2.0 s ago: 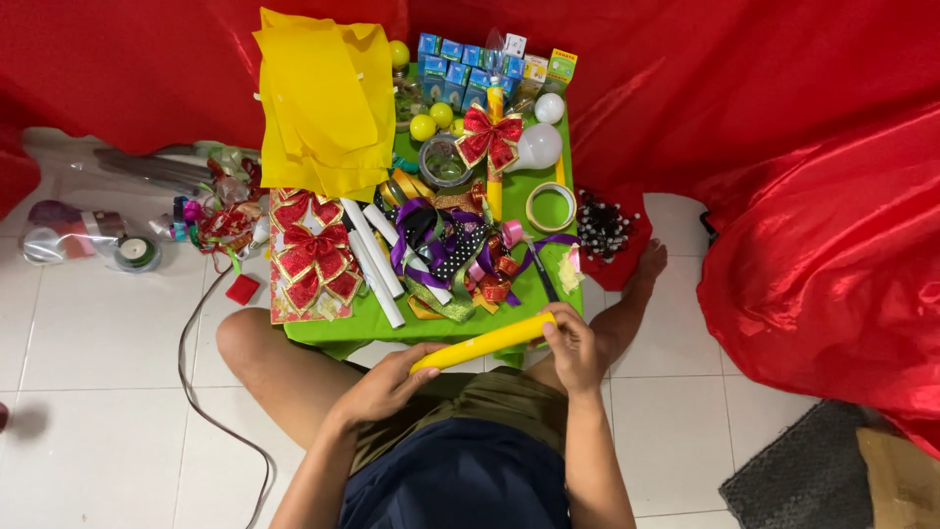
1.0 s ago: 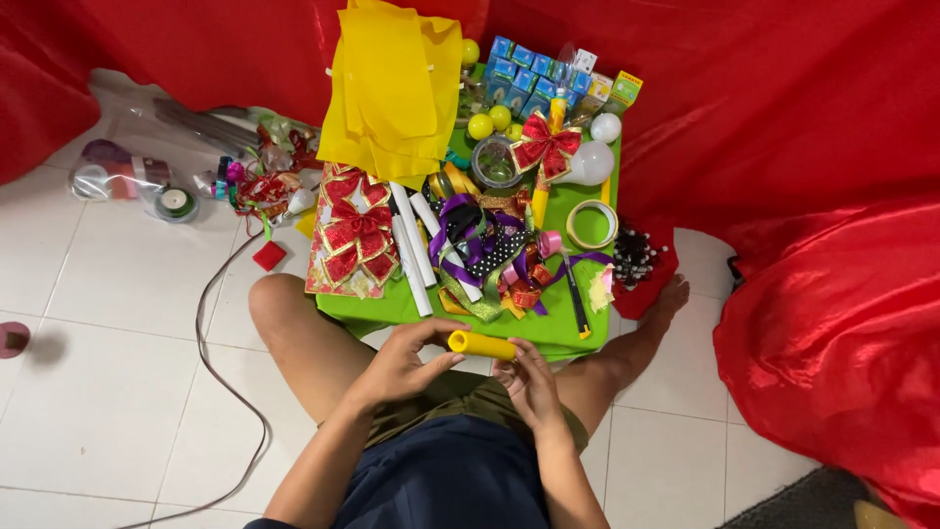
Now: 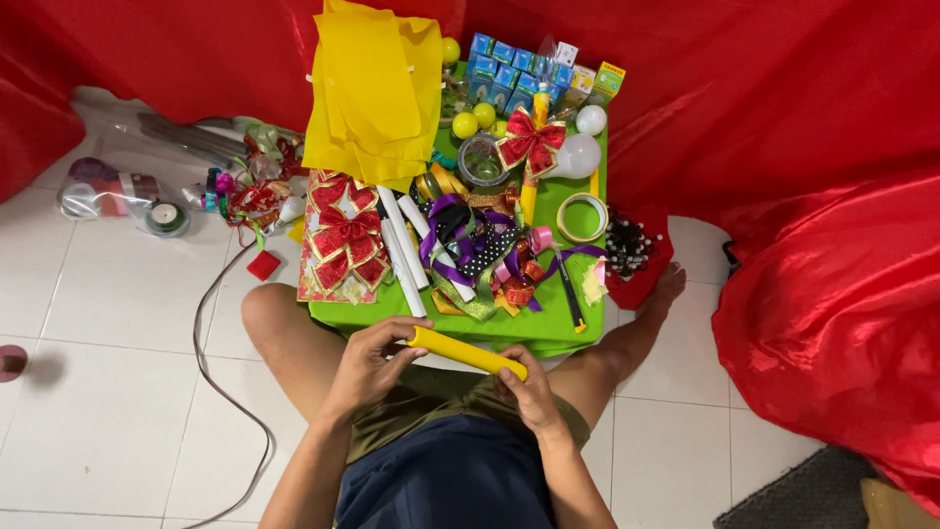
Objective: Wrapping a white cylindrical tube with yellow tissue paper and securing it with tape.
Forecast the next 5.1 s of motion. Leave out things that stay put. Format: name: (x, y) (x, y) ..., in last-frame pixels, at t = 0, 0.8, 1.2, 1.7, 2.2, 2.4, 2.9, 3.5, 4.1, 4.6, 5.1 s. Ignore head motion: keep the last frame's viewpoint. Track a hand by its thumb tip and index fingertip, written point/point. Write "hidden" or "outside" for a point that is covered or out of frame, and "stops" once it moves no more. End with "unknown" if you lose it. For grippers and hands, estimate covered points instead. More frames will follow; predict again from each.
yellow paper-wrapped tube: (467, 354) (415, 342) (403, 334) (413, 341) (403, 340) (405, 340) (386, 332) (385, 331) (390, 334) (390, 311) (343, 298)
left hand: (426, 348)/(414, 347) (338, 298)/(366, 311) (334, 294)/(347, 306) (346, 296)/(358, 312) (340, 297)/(351, 309) (340, 298)/(351, 308) (310, 296)/(322, 301) (311, 298)/(319, 302) (321, 303)/(326, 307) (279, 292)/(330, 271) (329, 274)/(332, 261)
right hand: (502, 367)/(499, 359) (471, 377)/(473, 350) (540, 375)/(503, 354) (548, 393)/(503, 397) (522, 391)/(488, 397) (522, 388)/(493, 399) (524, 393)/(515, 398) (455, 397)/(455, 355) (466, 369)/(454, 374) (458, 347)/(460, 326) (432, 238)/(432, 222)

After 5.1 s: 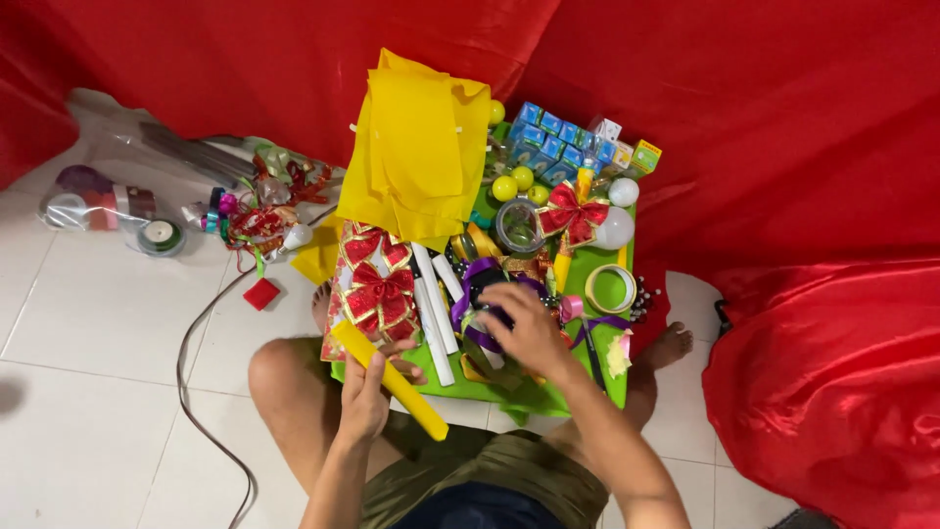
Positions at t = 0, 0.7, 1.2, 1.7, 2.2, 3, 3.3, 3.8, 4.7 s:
yellow paper-wrapped tube: (391, 379) (405, 391) (461, 401) (496, 425) (501, 427) (499, 430) (496, 434) (488, 435) (490, 443)
small teal bulb socket: hidden hidden (521, 284) (600, 414) (601, 422) (578, 421) (585, 424) (580, 427) hidden
left hand: (378, 354)/(380, 338) (416, 376)/(428, 375) (472, 410)/(467, 387) (508, 428)/(513, 407) (514, 430)/(519, 409) (513, 434)/(516, 410) (513, 435)/(520, 413) (508, 439)/(513, 416) (513, 453)/(512, 425)
right hand: (481, 318)/(480, 299) (501, 212)/(493, 213) (524, 296)/(518, 274) (600, 414)/(587, 400) (599, 420)/(581, 408) (560, 427)/(550, 417) (556, 419)/(545, 415) (556, 424)/(548, 421) (555, 444)/(543, 438)

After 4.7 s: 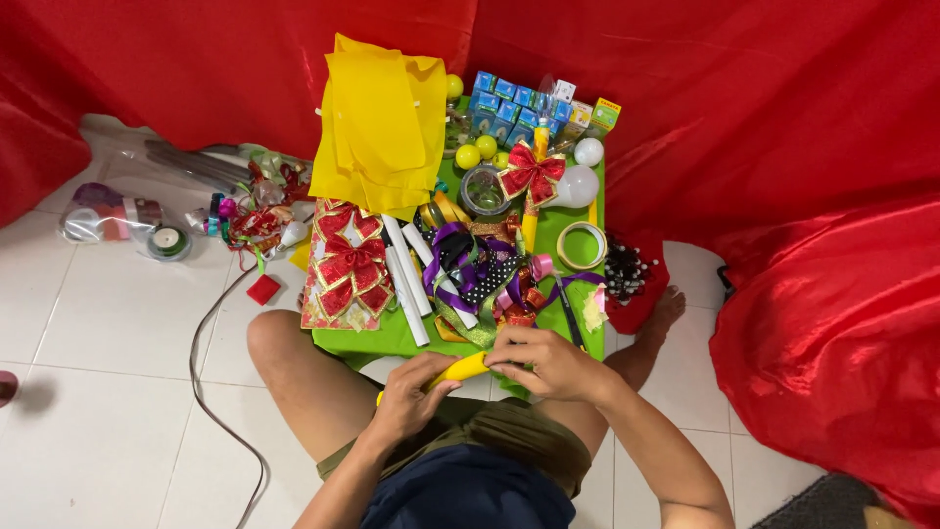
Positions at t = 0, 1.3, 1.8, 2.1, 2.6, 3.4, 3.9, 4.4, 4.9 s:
yellow paper-wrapped tube: (439, 378) (455, 379) (456, 389) (458, 386) (460, 378) stops
left hand: (461, 385)/(461, 360) (470, 382)/(477, 363) (466, 389)/(477, 373) (470, 390)/(479, 373) (468, 380)/(477, 361) stops
right hand: (495, 370)/(483, 364) (513, 366)/(496, 365) (509, 375)/(498, 375) (506, 372)/(494, 374) (518, 360)/(513, 346) (507, 354)/(501, 342) (508, 351)/(501, 342) (508, 350)/(504, 344) (504, 355)/(496, 352)

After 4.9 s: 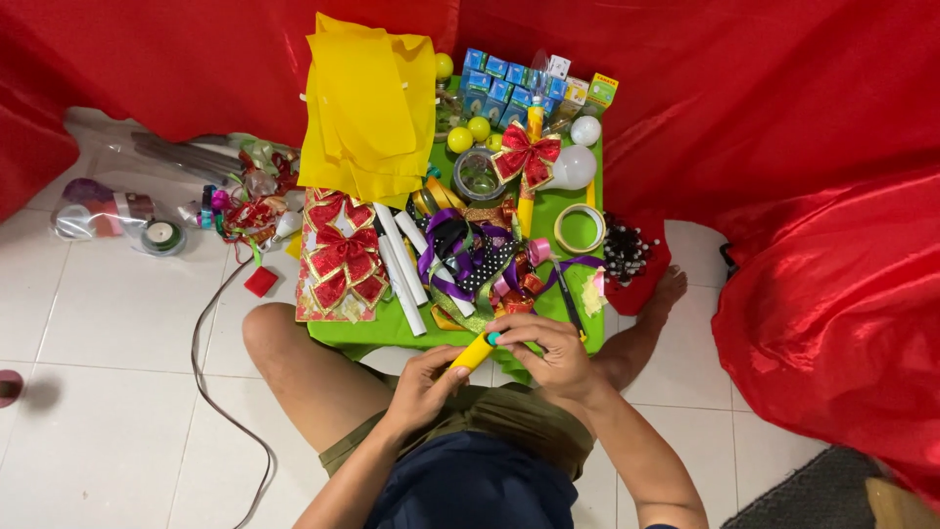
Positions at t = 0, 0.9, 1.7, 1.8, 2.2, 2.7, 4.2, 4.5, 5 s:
right hand: (502, 343)/(494, 340) (495, 344)/(500, 329) (504, 345)/(508, 358) (503, 343)/(510, 357) (507, 346)/(516, 361) (498, 349)/(502, 348) (488, 360)/(484, 328) (475, 361)/(481, 316) (473, 357)/(477, 320)

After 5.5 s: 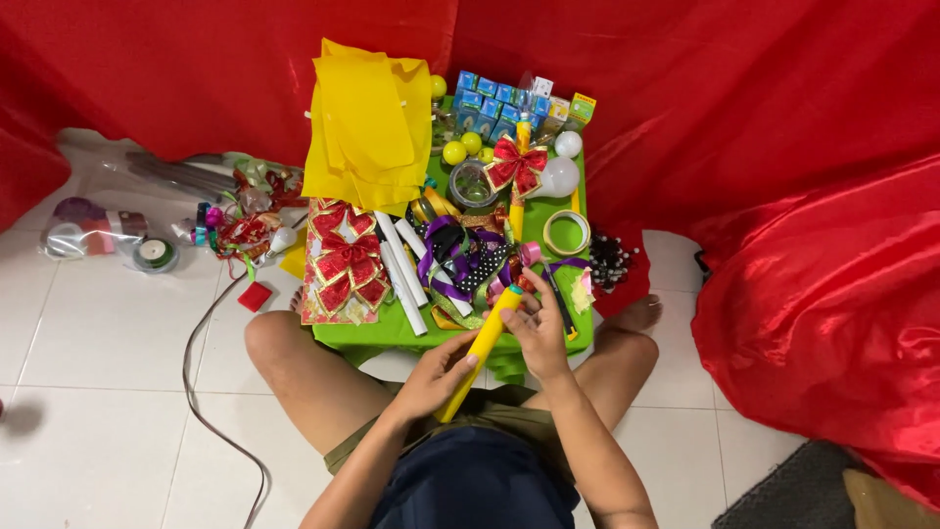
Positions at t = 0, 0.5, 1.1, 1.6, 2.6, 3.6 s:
yellow paper-wrapped tube: (477, 356) (487, 324) (498, 308) (501, 306) (419, 304) (448, 322)
small teal bulb socket: (515, 289) (519, 254) (514, 230) (518, 238) (419, 251) (481, 270)
clear candle-shaped light bulb: hidden hidden hidden hidden (494, 202) (515, 241)
left hand: (476, 354)/(482, 331) (474, 357)/(485, 345) (486, 333)/(508, 336) (480, 308)/(493, 304) (420, 294)/(421, 279) (458, 307)/(466, 310)
right hand: (502, 312)/(525, 270) (524, 296)/(516, 277) (496, 295)/(492, 282) (492, 303)/(500, 284) (489, 207)/(496, 190) (534, 237)/(528, 223)

